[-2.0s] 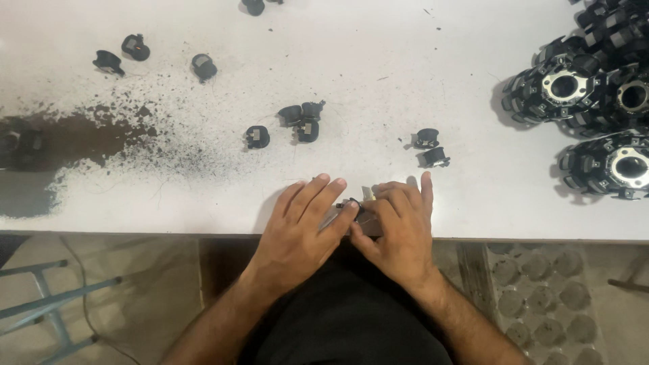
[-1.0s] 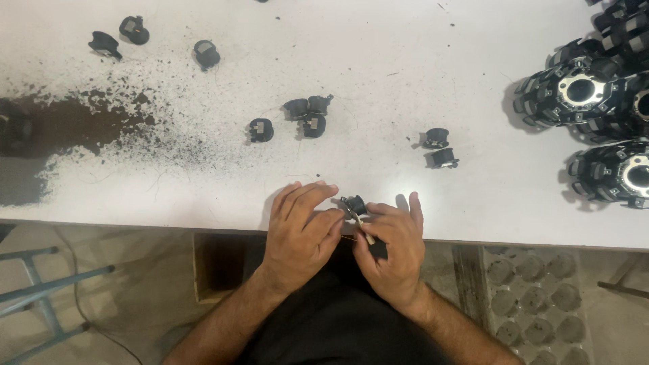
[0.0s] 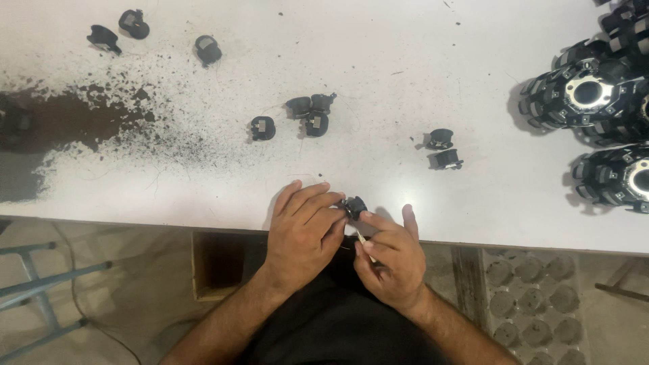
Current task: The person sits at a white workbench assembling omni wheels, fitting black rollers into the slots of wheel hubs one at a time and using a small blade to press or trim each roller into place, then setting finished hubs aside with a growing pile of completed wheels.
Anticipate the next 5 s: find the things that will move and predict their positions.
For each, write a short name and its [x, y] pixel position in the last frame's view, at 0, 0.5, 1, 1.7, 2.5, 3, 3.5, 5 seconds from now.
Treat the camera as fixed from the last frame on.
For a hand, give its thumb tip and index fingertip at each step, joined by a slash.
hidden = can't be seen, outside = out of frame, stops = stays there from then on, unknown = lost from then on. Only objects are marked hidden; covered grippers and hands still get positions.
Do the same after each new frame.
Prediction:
small blade with taped handle: [364, 243] [360, 228] [381, 193] [366, 199] [364, 235] [367, 231] [397, 185] [366, 237]
small black roller: [354, 207] [355, 208] [355, 208] [351, 218] [354, 212] [354, 208] [385, 169] [450, 100]
small black roller: [263, 128] [263, 128] [263, 128] [263, 128] [263, 128] [263, 128] [263, 128] [347, 215]
left hand: [342, 219]/[341, 213] [342, 221]/[344, 214] [341, 221]/[339, 201] [342, 219]/[340, 212] [341, 227]/[332, 226] [342, 223]/[333, 221] [326, 201]/[320, 194] [337, 231]/[335, 220]
right hand: [358, 240]/[367, 242] [362, 231]/[364, 232] [370, 226]/[371, 205] [351, 231]/[360, 208] [361, 240]/[365, 234] [365, 233]/[366, 228] [401, 191]/[403, 184] [359, 239]/[368, 231]

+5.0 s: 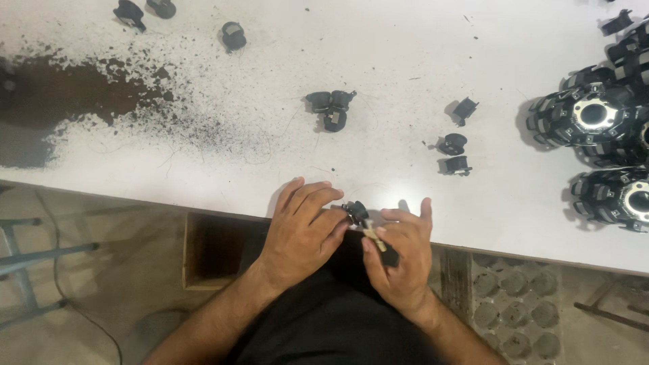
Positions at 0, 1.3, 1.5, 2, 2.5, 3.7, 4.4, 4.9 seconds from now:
small blade with taped handle: [372, 235] [360, 244] [359, 239] [385, 220] [371, 195] [364, 239] [453, 194] [459, 65]
small black roller: [464, 109] [464, 109] [464, 109] [464, 109] [464, 109] [464, 109] [464, 109] [487, 13]
small black roller: [356, 212] [354, 212] [355, 212] [357, 210] [354, 211] [358, 217] [440, 148] hidden
small black roller: [453, 144] [453, 144] [453, 144] [453, 144] [453, 144] [453, 144] [453, 144] [482, 40]
cluster of three black rollers: [331, 108] [331, 108] [331, 108] [331, 108] [331, 108] [331, 108] [331, 108] [338, 26]
left hand: [344, 227]/[343, 216] [341, 224]/[342, 220] [341, 225]/[342, 221] [333, 214]/[333, 202] [336, 218]/[336, 210] [343, 225]/[336, 223] [339, 171]/[329, 144] [379, 53]/[382, 10]
right hand: [364, 236]/[375, 229] [355, 243]/[362, 242] [357, 239]/[362, 240] [377, 227]/[373, 221] [353, 224]/[364, 202] [360, 242]/[367, 236] [448, 196]/[463, 187] [453, 75]/[462, 71]

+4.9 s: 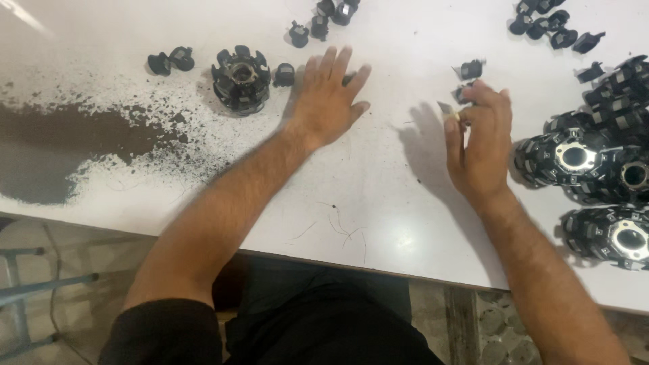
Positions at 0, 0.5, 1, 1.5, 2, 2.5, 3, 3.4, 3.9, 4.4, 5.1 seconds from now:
small blade with taped handle: [448, 113] [318, 218] [359, 257] [400, 226] [395, 242] [372, 249] [374, 250] [376, 249] [375, 251] [379, 241] [369, 251]
cluster of three black rollers: [339, 78] [316, 41] [316, 41] [316, 41] [316, 41] hidden hidden hidden hidden hidden hidden
black slotted wheel hub: [241, 73] [241, 73] [241, 73] [290, 164] [353, 233] [352, 234] [353, 234] [352, 234] [352, 236] [351, 238] [356, 245]
left hand: [376, 102]/[377, 65] [256, 182]/[247, 153] [261, 129]/[214, 66] [299, 198]/[289, 119] [362, 259]/[358, 234] [351, 239]/[348, 228] [356, 242]/[351, 235] [352, 236]/[348, 232] [350, 237]/[350, 231] [349, 233]/[349, 213] [345, 235]/[345, 221]
right hand: [443, 121]/[451, 118] [319, 227]/[315, 215] [362, 261]/[358, 262] [403, 238]/[403, 235] [393, 250]/[405, 240] [368, 249]/[376, 241] [367, 248]/[373, 240] [369, 248]/[375, 240] [368, 247]/[373, 242] [375, 240]/[381, 236] [363, 253]/[370, 246]

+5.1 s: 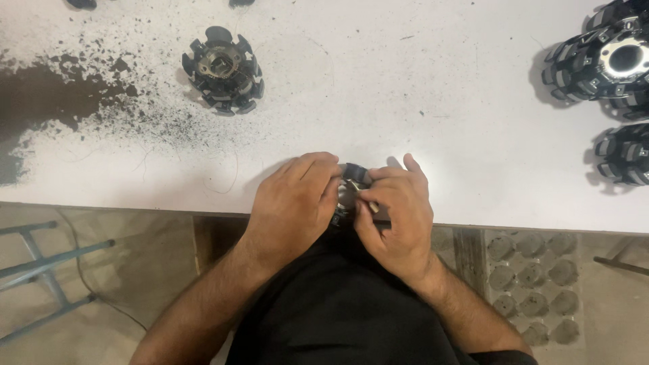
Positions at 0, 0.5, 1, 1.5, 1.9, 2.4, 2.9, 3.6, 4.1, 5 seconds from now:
small blade with taped handle: [366, 198] [367, 203] [360, 194] [411, 159] [418, 170] [364, 198] [361, 201] [364, 199] [362, 199] [370, 190]
black slotted wheel hub: [350, 193] [348, 196] [351, 192] [461, 84] stops
black slotted wheel hub: [221, 65] [221, 65] [221, 65] [225, 54] [330, 192] [334, 187] stops
left hand: [337, 183]/[335, 167] [333, 190]/[328, 182] [334, 197]/[329, 190] [262, 74]/outside [341, 217]/[345, 135] [338, 197]/[330, 178] [331, 192]/[328, 180] [336, 188]/[331, 181] [336, 187]/[333, 180] [336, 182]/[327, 168]
right hand: [360, 200]/[366, 192] [361, 203]/[365, 198] [359, 195]/[362, 190] [418, 169]/[430, 164] [419, 178]/[431, 170] [363, 205]/[368, 195] [356, 203]/[360, 194] [357, 199]/[362, 191] [356, 196]/[361, 190] [363, 188]/[368, 184]

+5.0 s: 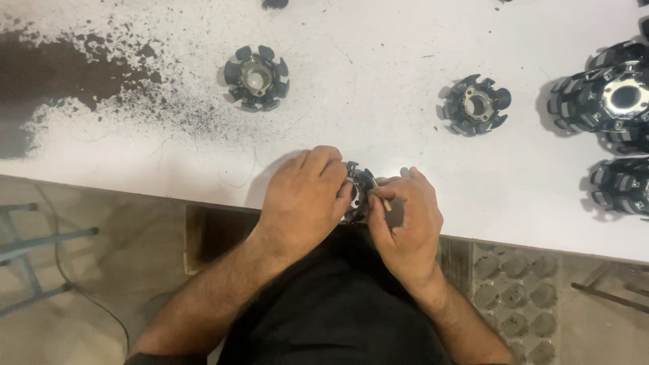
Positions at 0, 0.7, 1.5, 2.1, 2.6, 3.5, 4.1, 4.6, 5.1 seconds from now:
small blade with taped handle: [381, 198] [378, 193] [371, 214] [365, 216] [424, 169] [427, 185] [362, 193] [362, 209] [361, 206]
black slotted wheel hub: [350, 193] [349, 197] [352, 210] [352, 208] [407, 165] [441, 149] stops
black slotted wheel hub: [256, 78] [256, 78] [256, 78] [256, 78] [256, 78] [324, 176] [331, 182] [334, 193] [334, 193]
left hand: [348, 188]/[342, 173] [340, 189]/[343, 178] [340, 204]/[342, 189] [339, 213]/[338, 201] [297, 219]/[294, 208] [347, 214]/[344, 140] [332, 188]/[329, 174] [335, 197]/[333, 184] [339, 202]/[336, 192]
right hand: [374, 196]/[380, 192] [371, 194]/[377, 187] [364, 213]/[370, 211] [359, 215]/[364, 214] [419, 171]/[427, 166] [422, 188]/[433, 183] [355, 198]/[361, 188] [356, 208]/[363, 201] [354, 203]/[360, 197]

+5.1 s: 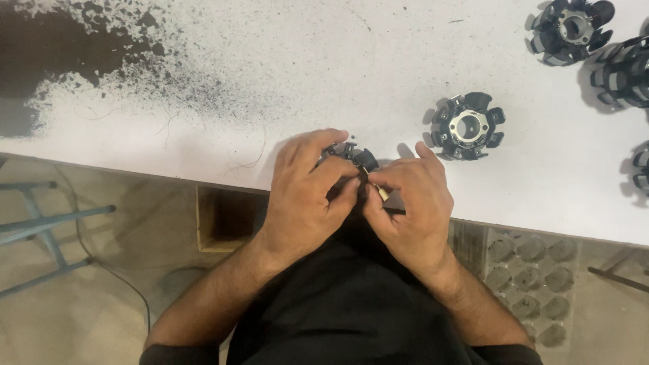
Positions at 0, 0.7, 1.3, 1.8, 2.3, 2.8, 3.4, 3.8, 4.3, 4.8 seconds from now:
small blade with taped handle: [377, 188] [376, 188] [394, 181] [384, 173] [381, 171] [370, 187] [366, 189] [365, 179] [469, 132] [481, 138]
black slotted wheel hub: [467, 127] [467, 127] [467, 127] [467, 127] [467, 127] [467, 127] [467, 127] [467, 127] [511, 96] [582, 78]
black slotted wheel hub: [348, 173] [349, 172] [345, 173] [350, 172] [345, 171] [350, 182] [350, 183] [354, 182] [446, 131] [489, 111]
stack of black wheel hubs: hidden hidden hidden hidden hidden hidden outside outside outside [295, 18]
left hand: [354, 184]/[351, 173] [349, 174]/[344, 170] [336, 170]/[325, 159] [345, 168]/[339, 146] [338, 162]/[338, 151] [342, 165]/[341, 153] [333, 174]/[332, 165] [340, 181]/[337, 173] [329, 5]/outside [319, 68]/outside
right hand: [370, 184]/[377, 178] [369, 186]/[374, 179] [383, 180]/[394, 172] [378, 172]/[383, 165] [374, 174]/[380, 165] [363, 190]/[371, 183] [360, 190]/[367, 183] [367, 185]/[368, 179] [460, 130]/[471, 119] [475, 145]/[491, 134]

